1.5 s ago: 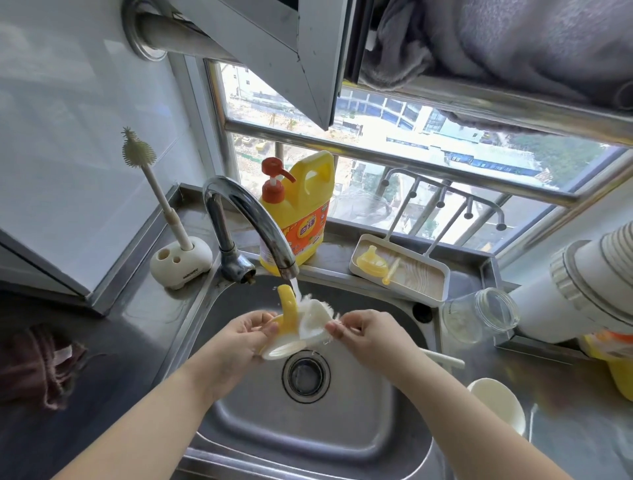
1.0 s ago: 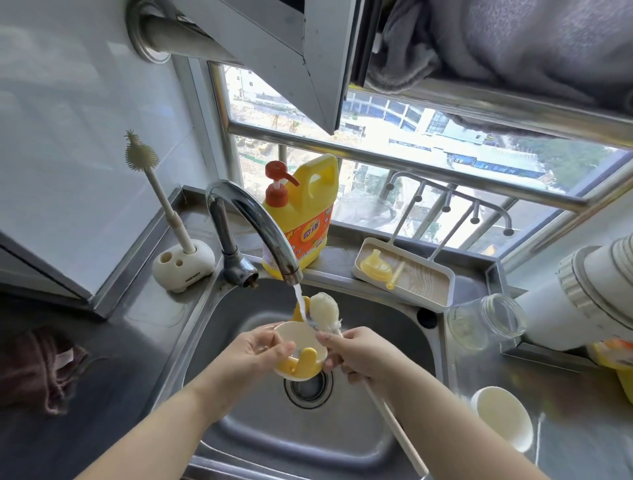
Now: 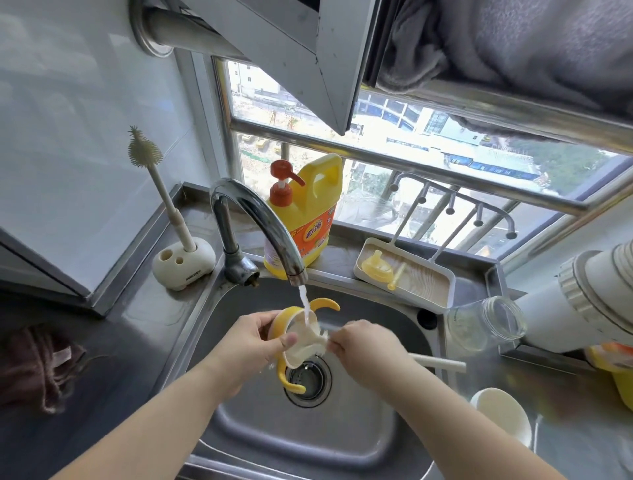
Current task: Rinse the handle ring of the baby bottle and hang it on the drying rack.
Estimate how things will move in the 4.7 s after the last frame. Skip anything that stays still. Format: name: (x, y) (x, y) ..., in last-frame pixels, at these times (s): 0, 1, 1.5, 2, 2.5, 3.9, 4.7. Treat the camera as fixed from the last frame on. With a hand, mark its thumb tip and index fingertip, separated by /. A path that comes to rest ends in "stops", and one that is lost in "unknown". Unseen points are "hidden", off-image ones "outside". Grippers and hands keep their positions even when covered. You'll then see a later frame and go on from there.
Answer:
yellow and white bottle handle ring: (290, 336) (295, 324) (302, 319) (294, 320) (294, 341) (295, 347) (290, 330)
white long-handled sponge brush: (331, 343) (335, 323) (338, 330) (326, 345) (332, 356) (326, 355) (333, 331)
left hand: (300, 335)/(305, 319) (296, 323)/(301, 320) (309, 336)/(306, 322) (306, 333)/(304, 325) (313, 320)/(309, 303) (304, 314)/(296, 314) (304, 345)/(307, 314)
right hand: (336, 346)/(335, 355) (344, 326)/(338, 328) (342, 336)/(336, 339) (323, 342)/(328, 358) (331, 357)/(337, 377) (323, 355)/(340, 381) (337, 328)/(335, 336)

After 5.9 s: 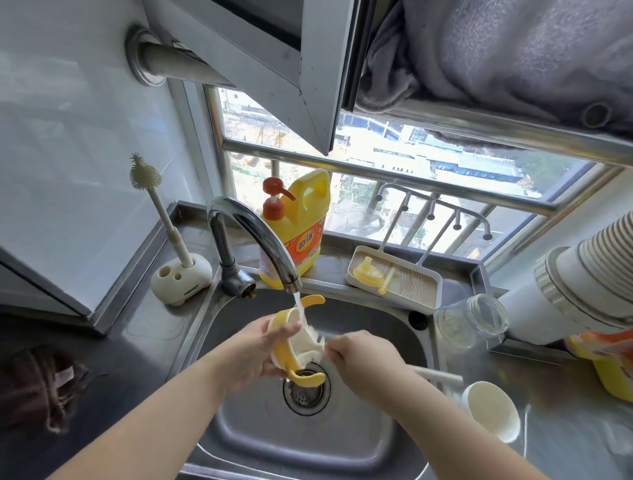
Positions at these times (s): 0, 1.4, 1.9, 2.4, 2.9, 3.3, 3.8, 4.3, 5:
yellow and white bottle handle ring: (290, 339) (289, 341) (291, 335) (286, 348) (289, 335) (296, 325) (294, 345) (384, 325) (383, 206)
white long-handled sponge brush: (328, 347) (330, 364) (329, 355) (331, 356) (323, 366) (328, 362) (358, 337) (440, 308) (481, 249)
left hand: (304, 329)/(305, 325) (307, 349)/(305, 317) (303, 366)/(311, 309) (296, 331)/(303, 327) (296, 325)/(304, 324) (302, 315)/(306, 315) (320, 337)/(296, 316) (386, 314)/(382, 320) (382, 188)/(380, 191)
right hand: (334, 350)/(328, 360) (323, 361)/(321, 376) (325, 353)/(325, 365) (326, 351)/(329, 360) (317, 359)/(318, 374) (323, 355)/(318, 378) (343, 337)/(352, 356) (429, 301)/(422, 315) (477, 246)/(463, 264)

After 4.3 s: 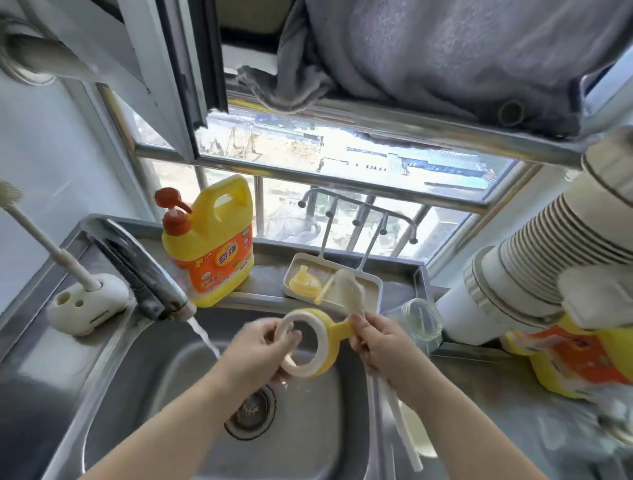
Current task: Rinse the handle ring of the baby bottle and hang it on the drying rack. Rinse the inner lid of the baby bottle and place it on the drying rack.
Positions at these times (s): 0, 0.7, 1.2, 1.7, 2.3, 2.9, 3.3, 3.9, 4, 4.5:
yellow and white bottle handle ring: (308, 342) (310, 212) (317, 214) stops
white long-handled sponge brush: (361, 321) (400, 256) (386, 260) (375, 265) (433, 297) (470, 402) (302, 363) (230, 359) (231, 361) (254, 347)
white cup-shaped bottle lid: (419, 431) (419, 431) (419, 431) (419, 431) (419, 431) (413, 417) (263, 394) (186, 376) (185, 385) (185, 377)
left hand: (303, 333)/(302, 339) (302, 193)/(303, 197) (315, 194)/(305, 184) (317, 196)/(304, 185) (352, 274)/(349, 252) (386, 406)/(399, 399) (236, 401)/(249, 400) (192, 383)/(194, 369) (183, 372)/(189, 369) (192, 359)/(201, 367)
right hand: (350, 314)/(343, 330) (395, 253)/(384, 272) (382, 254)/(379, 280) (371, 260)/(365, 280) (429, 295)/(421, 310) (462, 400)/(465, 423) (288, 374)/(289, 371) (219, 356)/(211, 374) (227, 359)/(216, 379) (250, 344)/(248, 352)

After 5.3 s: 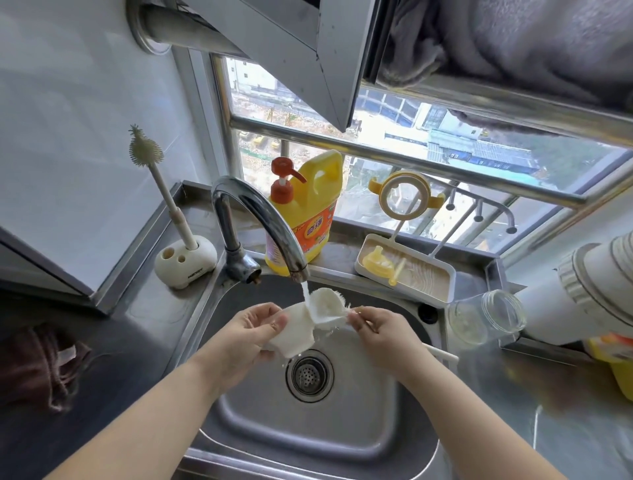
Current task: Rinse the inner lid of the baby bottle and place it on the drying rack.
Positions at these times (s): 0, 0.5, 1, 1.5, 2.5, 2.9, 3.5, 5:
white long-handled sponge brush: (349, 314) (351, 313) (344, 312) (337, 319) (336, 311) (350, 303) (345, 310) (340, 319)
white cup-shaped bottle lid: (291, 331) (304, 325) (303, 326) (299, 324) (301, 321) (299, 321) (302, 319) (293, 320)
left hand: (297, 315)/(289, 325) (298, 313)/(294, 325) (299, 311)/(300, 323) (288, 309)/(290, 323) (291, 313)/(296, 321) (299, 315)/(294, 323) (304, 313)/(294, 324) (294, 306)/(299, 314)
right hand: (347, 313)/(340, 317) (351, 311)/(344, 318) (344, 309)/(338, 320) (338, 317)/(333, 326) (337, 307)/(331, 316) (347, 300)/(337, 306) (344, 310)/(337, 324) (340, 316)/(334, 324)

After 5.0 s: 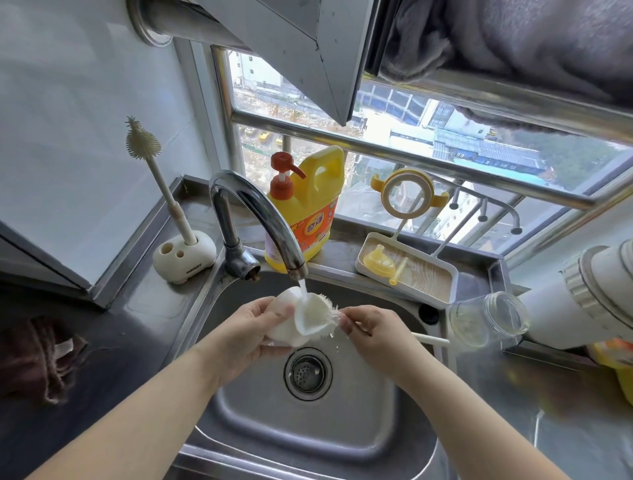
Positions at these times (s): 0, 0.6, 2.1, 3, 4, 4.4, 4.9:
white long-handled sponge brush: (338, 318) (343, 313) (338, 314) (332, 318) (319, 345) (329, 338) (332, 331)
white cup-shaped bottle lid: (288, 319) (297, 318) (300, 335) (292, 321) (289, 315) (297, 338) (291, 322)
left hand: (292, 304)/(296, 313) (304, 309)/(304, 314) (303, 346)/(284, 330) (294, 339)/(300, 299) (295, 339)/(299, 296) (306, 324)/(302, 309) (300, 320)/(298, 304)
right hand: (339, 315)/(332, 323) (343, 310)/(336, 323) (325, 310)/(330, 337) (328, 308)/(328, 312) (318, 339)/(315, 353) (325, 330)/(328, 337) (330, 324)/(328, 331)

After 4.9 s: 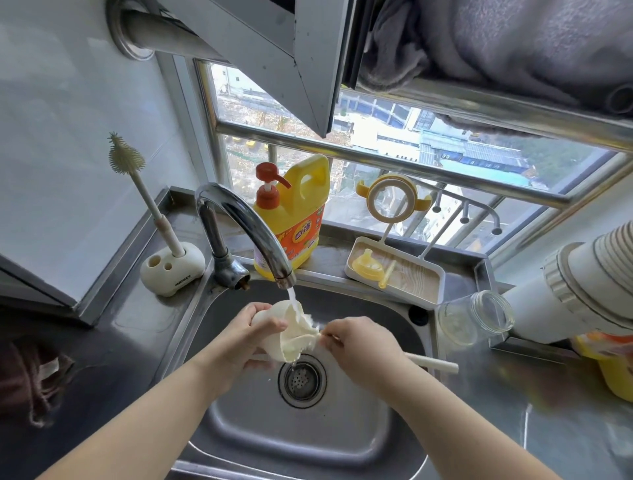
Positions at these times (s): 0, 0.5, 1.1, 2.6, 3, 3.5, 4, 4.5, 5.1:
white long-handled sponge brush: (322, 337) (312, 346) (315, 341) (319, 340) (312, 341) (319, 350) (318, 353) (315, 346) (315, 342)
white cup-shaped bottle lid: (281, 331) (280, 329) (280, 337) (288, 329) (285, 316) (292, 326) (291, 332) (286, 329) (290, 334)
left hand: (289, 329)/(288, 312) (287, 321)/(287, 309) (289, 327)/(289, 314) (293, 333)/(289, 309) (301, 338)/(287, 298) (307, 338)/(293, 311) (305, 341)/(300, 312) (300, 346)/(295, 311) (293, 325)/(289, 314)
right hand: (320, 331)/(319, 338) (309, 343)/(308, 349) (315, 336)/(313, 344) (316, 334)/(316, 343) (309, 340)/(308, 354) (317, 350)/(317, 363) (315, 350)/(316, 362) (317, 349)/(319, 362) (320, 342)/(317, 352)

